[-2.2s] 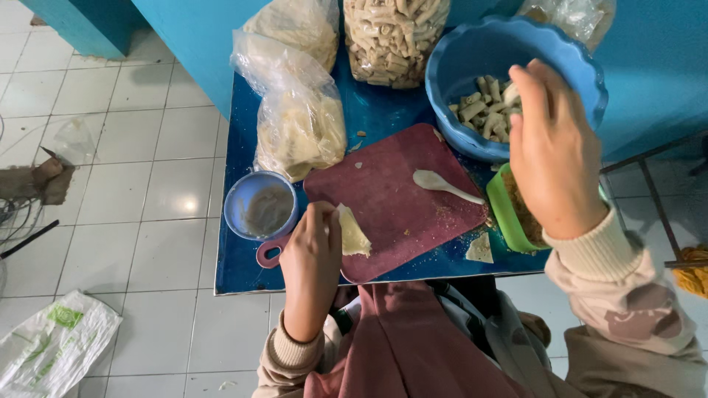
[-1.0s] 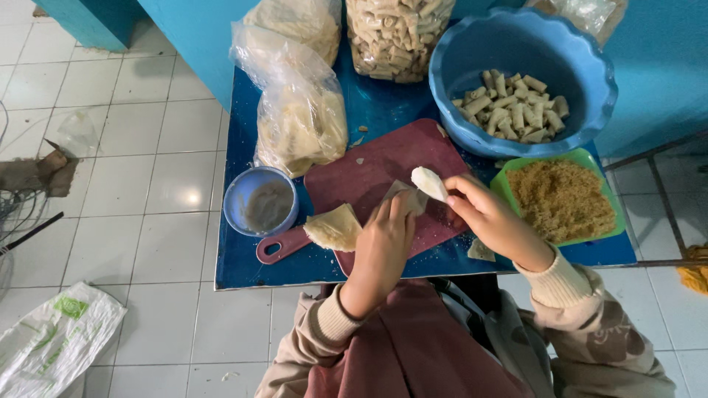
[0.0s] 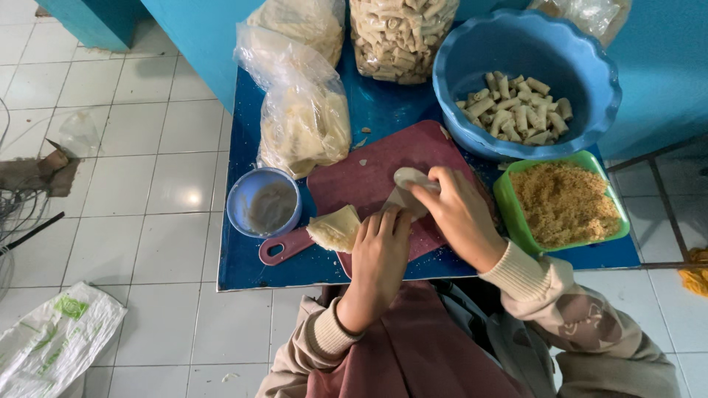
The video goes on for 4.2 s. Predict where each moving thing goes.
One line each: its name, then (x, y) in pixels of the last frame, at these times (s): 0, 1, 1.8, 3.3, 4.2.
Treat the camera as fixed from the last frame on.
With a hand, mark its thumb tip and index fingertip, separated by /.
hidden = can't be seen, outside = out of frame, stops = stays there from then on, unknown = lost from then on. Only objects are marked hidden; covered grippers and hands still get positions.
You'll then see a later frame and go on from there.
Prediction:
left hand: (402, 232)/(406, 210) (403, 232)/(405, 211) (384, 220)/(378, 204) (405, 215)/(382, 198) (398, 212)/(396, 198)
right hand: (431, 204)/(411, 186) (444, 207)/(427, 193) (532, 215)/(538, 193) (409, 209)/(408, 201) (427, 201)/(431, 196)

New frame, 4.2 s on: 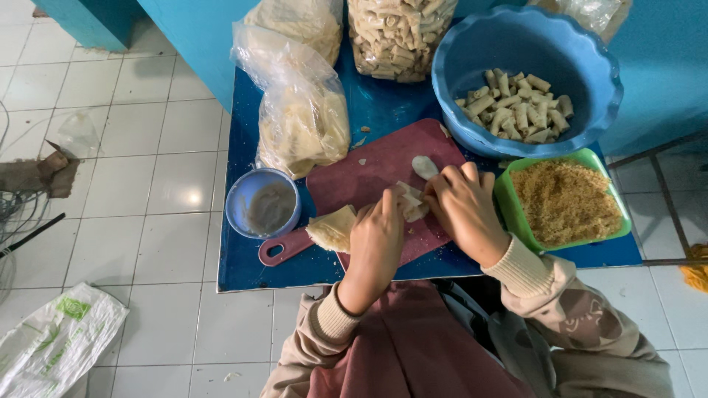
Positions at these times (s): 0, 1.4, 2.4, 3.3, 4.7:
stack of pale pastry wrappers: (332, 229) (332, 229) (332, 229) (332, 229) (356, 230)
left hand: (398, 211)/(396, 197) (397, 220)/(403, 209) (406, 219)/(396, 210) (400, 215)/(396, 197) (344, 227)/(336, 198)
right hand: (427, 199)/(431, 194) (419, 212)/(412, 198) (411, 211)/(410, 202) (411, 218)/(408, 204) (407, 194)/(407, 187)

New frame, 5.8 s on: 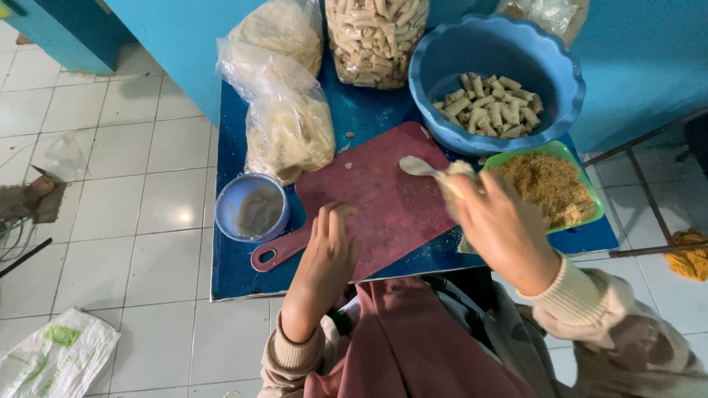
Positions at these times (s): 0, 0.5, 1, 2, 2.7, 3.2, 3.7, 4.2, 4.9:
white plastic spoon: (425, 169) (425, 169) (425, 169) (425, 169) (425, 169) (428, 164) (417, 175) (414, 188) (412, 181)
stack of pale pastry wrappers: (456, 179) (412, 204) (356, 235) (349, 230) (345, 235) (330, 231) stops
thin pastry wrapper: hidden hidden hidden hidden (335, 219) (381, 190) (406, 212) stops
left hand: (352, 241)/(352, 210) (327, 240)/(337, 212) (344, 238)/(348, 217) (346, 240)/(345, 236) (323, 222)/(321, 215) (377, 194)/(371, 198) (406, 238)/(411, 221) (402, 246)/(411, 221) (402, 245)/(412, 222)
right hand: (462, 207)/(453, 188) (435, 202)/(415, 177) (402, 219)/(389, 196) (388, 242)/(372, 215) (383, 254)/(352, 238) (437, 198)/(426, 170) (442, 201)/(420, 180) (429, 209)/(405, 194) (424, 202)/(404, 184)

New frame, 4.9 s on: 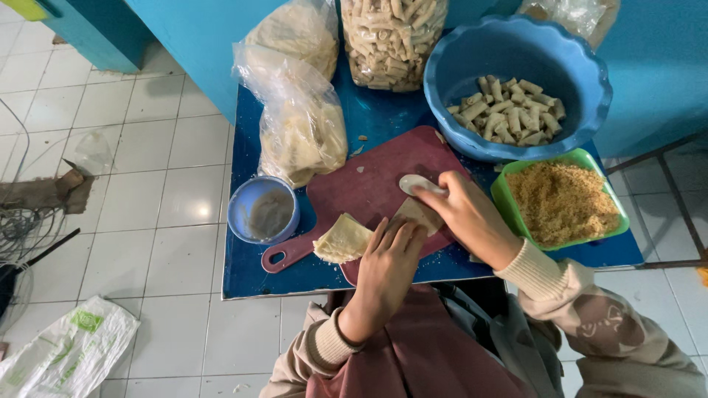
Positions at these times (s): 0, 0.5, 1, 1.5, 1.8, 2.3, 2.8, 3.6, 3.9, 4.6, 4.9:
white plastic spoon: (424, 187) (427, 202) (416, 203) (431, 185) (423, 200) (445, 184) stops
left hand: (413, 249)/(424, 226) (416, 248)/(424, 226) (416, 247)/(424, 224) (416, 247)/(425, 227) (417, 248)/(426, 225) (414, 251)/(423, 225) (414, 249)/(422, 222) (396, 235)/(384, 225) (390, 232)/(384, 225) (408, 229)/(400, 224) (404, 236)/(412, 220)
right hand: (437, 207)/(417, 188) (450, 216)/(433, 200) (436, 221)/(418, 200) (455, 214)/(430, 193) (444, 223)/(425, 207) (464, 206)/(458, 196) (549, 226)/(555, 213) (471, 207)/(474, 210) (413, 227)/(413, 216) (442, 223)/(444, 212) (437, 223)/(444, 214)

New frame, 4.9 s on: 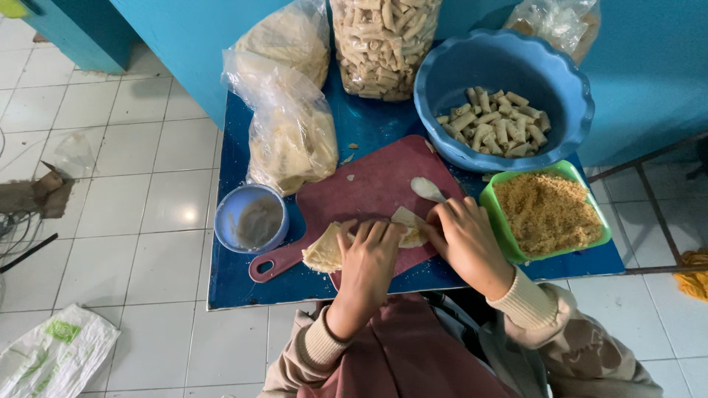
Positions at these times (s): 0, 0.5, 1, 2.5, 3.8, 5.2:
stack of pale pastry wrappers: (323, 249) (323, 249) (323, 249) (323, 249) (323, 249) (346, 248)
thin pastry wrapper: (409, 228) (405, 227) (404, 226) (403, 219) (397, 209) (495, 104)
left hand: (394, 243)/(402, 227) (400, 242)/(403, 226) (404, 248)/(397, 235) (402, 233)/(398, 227) (365, 234)/(369, 199) (339, 230)/(335, 222)
right hand: (427, 230)/(433, 221) (414, 236)/(416, 220) (420, 252)/(412, 240) (414, 240)/(411, 225) (413, 220)/(401, 194) (444, 189)/(425, 172)

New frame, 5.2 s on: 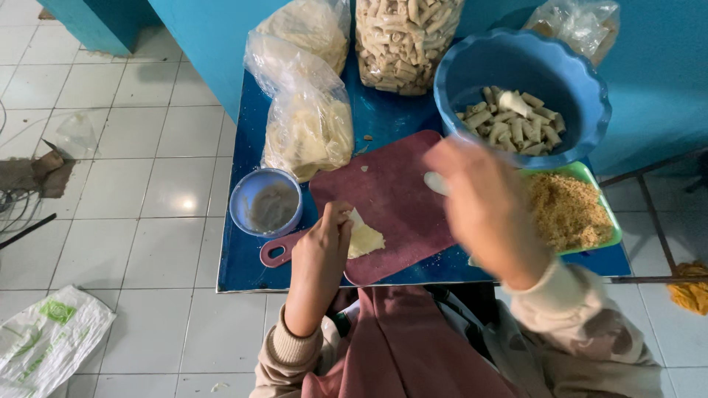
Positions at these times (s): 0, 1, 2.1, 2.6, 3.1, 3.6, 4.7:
white plastic spoon: (438, 185) (439, 187) (423, 204) (441, 184) stops
stack of pale pastry wrappers: (362, 235) (339, 237) stops
thin pastry wrapper: (354, 217) hidden (402, 215) (413, 215) (412, 218) (416, 220) (405, 218)
left hand: (347, 221)/(343, 213) (423, 218)/(420, 206) (415, 251)/(422, 229) (417, 245)/(422, 232) (390, 223)/(380, 210) (399, 229)/(393, 217) (404, 232)/(390, 218)
right hand: (456, 185)/(440, 166) (453, 204)/(444, 181) (436, 222)/(417, 205) (454, 212)/(442, 194) (521, 208)/(525, 193) (524, 221)/(523, 214) (411, 229)/(407, 218)

